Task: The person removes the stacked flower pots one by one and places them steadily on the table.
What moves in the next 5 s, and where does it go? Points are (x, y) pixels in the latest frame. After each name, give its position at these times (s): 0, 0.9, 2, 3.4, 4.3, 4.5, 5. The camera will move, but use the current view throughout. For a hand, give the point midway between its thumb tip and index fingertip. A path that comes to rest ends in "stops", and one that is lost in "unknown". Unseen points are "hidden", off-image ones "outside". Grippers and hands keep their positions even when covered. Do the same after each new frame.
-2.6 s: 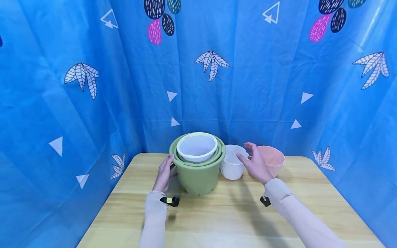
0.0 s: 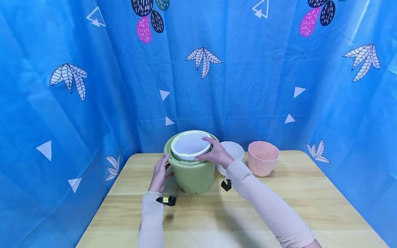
white flower pot with wide rim: (191, 145) (191, 145) (191, 143) (194, 138) (196, 134) (197, 133) (198, 131)
right hand: (197, 148) (197, 153) (199, 148) (203, 142) (206, 136) (207, 135) (209, 132)

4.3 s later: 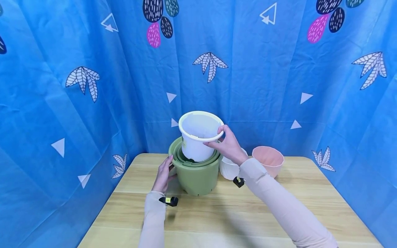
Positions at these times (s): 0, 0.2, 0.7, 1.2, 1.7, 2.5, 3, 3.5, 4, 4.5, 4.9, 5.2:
white flower pot with wide rim: (201, 136) (202, 136) (203, 133) (206, 132) (213, 131) (231, 134) (242, 138) (253, 141) (261, 147) (266, 155) (269, 157) (272, 159)
right hand: (210, 139) (211, 138) (213, 135) (218, 133) (225, 132) (243, 137) (253, 140) (265, 144) (273, 152) (279, 161) (283, 165) (286, 169)

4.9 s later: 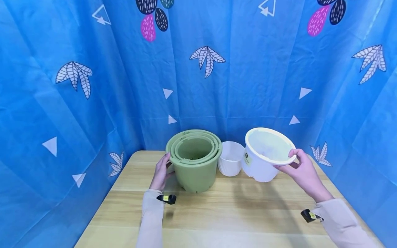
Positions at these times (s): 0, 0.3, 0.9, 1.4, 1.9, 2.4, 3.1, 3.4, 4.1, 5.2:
white flower pot with wide rim: (268, 154) (270, 156) (272, 169) (270, 176) (273, 181) (280, 184) stops
right hand: (282, 162) (284, 166) (287, 175) (283, 182) (287, 187) (293, 191) (292, 193) (292, 193) (291, 192) (298, 184)

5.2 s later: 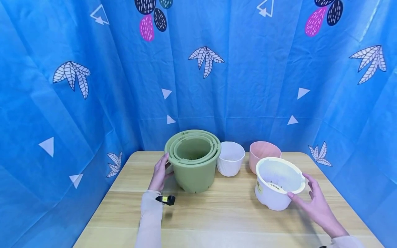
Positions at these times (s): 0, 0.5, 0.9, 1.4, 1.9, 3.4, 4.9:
right hand: (297, 184) (293, 176) (286, 175) (278, 175) (271, 178) (237, 171) (214, 203)

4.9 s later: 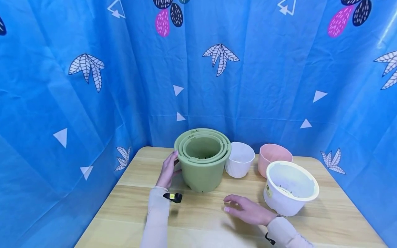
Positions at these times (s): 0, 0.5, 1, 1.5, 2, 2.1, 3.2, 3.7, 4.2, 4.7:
small green flower pot with label: (203, 148) (203, 148) (203, 148) (203, 148) (203, 148) (203, 148) (203, 146) (205, 143) stops
right hand: (222, 205) (225, 182) (220, 159) (203, 158) (194, 160) (194, 161) (195, 164) (203, 156) (210, 145) (212, 147)

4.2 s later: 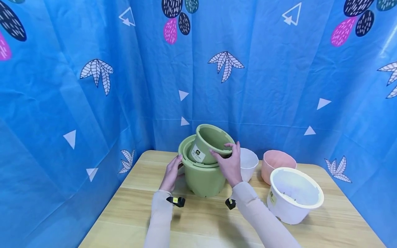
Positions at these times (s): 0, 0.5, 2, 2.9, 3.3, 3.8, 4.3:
small green flower pot with label: (212, 146) (211, 148) (211, 150) (212, 143) (213, 140) (212, 135) (221, 130)
right hand: (215, 150) (216, 152) (215, 158) (218, 150) (220, 145) (221, 136) (232, 130)

